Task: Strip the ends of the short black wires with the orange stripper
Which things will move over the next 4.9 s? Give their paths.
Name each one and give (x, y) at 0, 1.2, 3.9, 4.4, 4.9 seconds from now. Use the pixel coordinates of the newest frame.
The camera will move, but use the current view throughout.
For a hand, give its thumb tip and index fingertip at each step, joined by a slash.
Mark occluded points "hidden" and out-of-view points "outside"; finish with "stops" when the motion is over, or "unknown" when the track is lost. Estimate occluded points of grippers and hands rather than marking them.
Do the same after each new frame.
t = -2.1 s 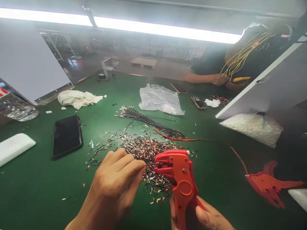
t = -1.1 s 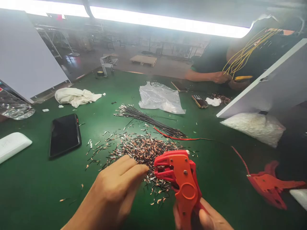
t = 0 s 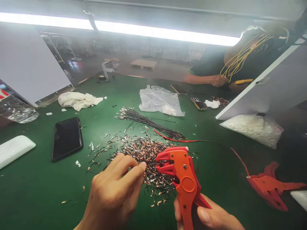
orange wire stripper: (185, 179) (184, 186) hidden (179, 199) (181, 199)
small bunch of short black wires: hidden (149, 176) (145, 182) (142, 187) (140, 193)
left hand: (138, 170)/(146, 170) (145, 178)/(149, 186) (139, 179)/(144, 192) (137, 183)/(137, 201) (137, 192)/(130, 206)
right hand: (198, 210)/(177, 219) (200, 227)/outside unknown

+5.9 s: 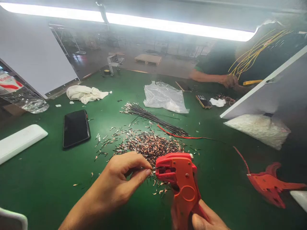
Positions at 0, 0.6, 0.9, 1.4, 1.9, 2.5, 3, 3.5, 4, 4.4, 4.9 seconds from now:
orange wire stripper: (185, 187) (180, 184) (181, 182) (180, 185) (177, 188) (178, 194) (181, 190) (181, 186) (178, 185) (179, 184) (182, 185)
small bunch of short black wires: (146, 169) (147, 167) (148, 169) (147, 170) (144, 174) (140, 174) (141, 170) (145, 171) (144, 170) (142, 167) (147, 169)
left hand: (147, 169)/(151, 178) (142, 163)/(143, 176) (145, 166)/(147, 177) (144, 167)/(148, 177) (141, 170)/(146, 183) (143, 177)/(144, 184) (146, 173)/(144, 184) (147, 169)/(148, 179) (145, 167)/(147, 177) (141, 162)/(143, 174) (142, 167)/(142, 181)
right hand: (190, 221)/outside (187, 217)/(170, 224) (187, 213)/(170, 223) (187, 216)/(170, 229) (188, 223)/(167, 217) outside/(168, 215) (185, 226)/outside (187, 216)/outside (184, 204)/(170, 229) (188, 208)/(165, 212) (188, 211)/(168, 224)

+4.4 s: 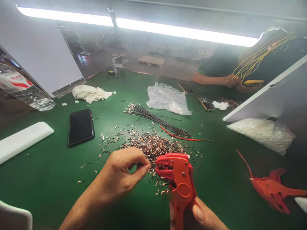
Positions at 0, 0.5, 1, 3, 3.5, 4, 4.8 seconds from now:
small bunch of short black wires: (146, 165) (151, 168) (151, 171) (146, 173) (146, 173) (148, 165) (145, 175)
left hand: (145, 161)/(148, 173) (147, 166)/(147, 179) (147, 170)/(145, 185) (146, 174)/(147, 187) (145, 175)/(146, 186) (151, 166)/(152, 174) (144, 175)/(142, 184)
right hand: (192, 208)/(168, 212) (191, 212)/(170, 224) (194, 212)/outside unknown

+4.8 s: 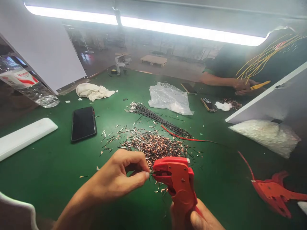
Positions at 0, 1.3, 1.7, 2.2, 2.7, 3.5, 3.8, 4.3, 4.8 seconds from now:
orange wire stripper: hidden (183, 189) (182, 192) (187, 185) (190, 184) (191, 194) (188, 195) (187, 196) hidden
small bunch of short black wires: (146, 172) (147, 172) (146, 173) (147, 165) (150, 164) (149, 165) (150, 169) (149, 173) (151, 173)
left hand: (145, 172)/(143, 181) (148, 177)/(143, 182) (145, 177)/(140, 179) (151, 166)/(154, 172) (145, 161)/(150, 167) (146, 161)/(149, 174) (151, 167)/(152, 182) (154, 171)/(149, 188) (154, 170)/(150, 186)

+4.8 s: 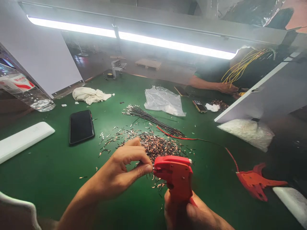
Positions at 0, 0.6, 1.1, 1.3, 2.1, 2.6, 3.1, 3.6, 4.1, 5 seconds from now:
orange wire stripper: hidden hidden (179, 188) (179, 187) (183, 181) (181, 182) (181, 184) (180, 179) (177, 182) (179, 181)
small bunch of short black wires: (147, 166) (147, 164) (145, 170) (144, 169) (145, 164) (144, 165) (140, 169) (142, 165) (144, 166) (143, 164)
left hand: (150, 163)/(147, 177) (150, 163)/(147, 175) (149, 169)/(145, 182) (149, 169)/(144, 181) (147, 163)/(148, 170) (148, 166)/(147, 174) (145, 169)/(144, 177) (146, 167)/(146, 173) (146, 167)/(146, 175) (143, 164)/(142, 175)

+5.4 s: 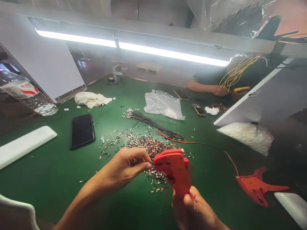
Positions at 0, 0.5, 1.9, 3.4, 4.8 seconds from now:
orange wire stripper: (179, 176) (187, 159) (180, 178) (179, 180) (179, 181)
small bunch of short black wires: (145, 162) (152, 144) (156, 159) (151, 158) (151, 159)
left hand: (151, 164)/(149, 171) (151, 145)/(151, 153) (153, 156)/(157, 166) (155, 156)/(150, 168) (154, 157)/(149, 168)
right hand: (187, 194)/(178, 215) (186, 176)/(172, 176) (178, 209)/(171, 208) (179, 211)/(173, 213) (177, 211)/(174, 215)

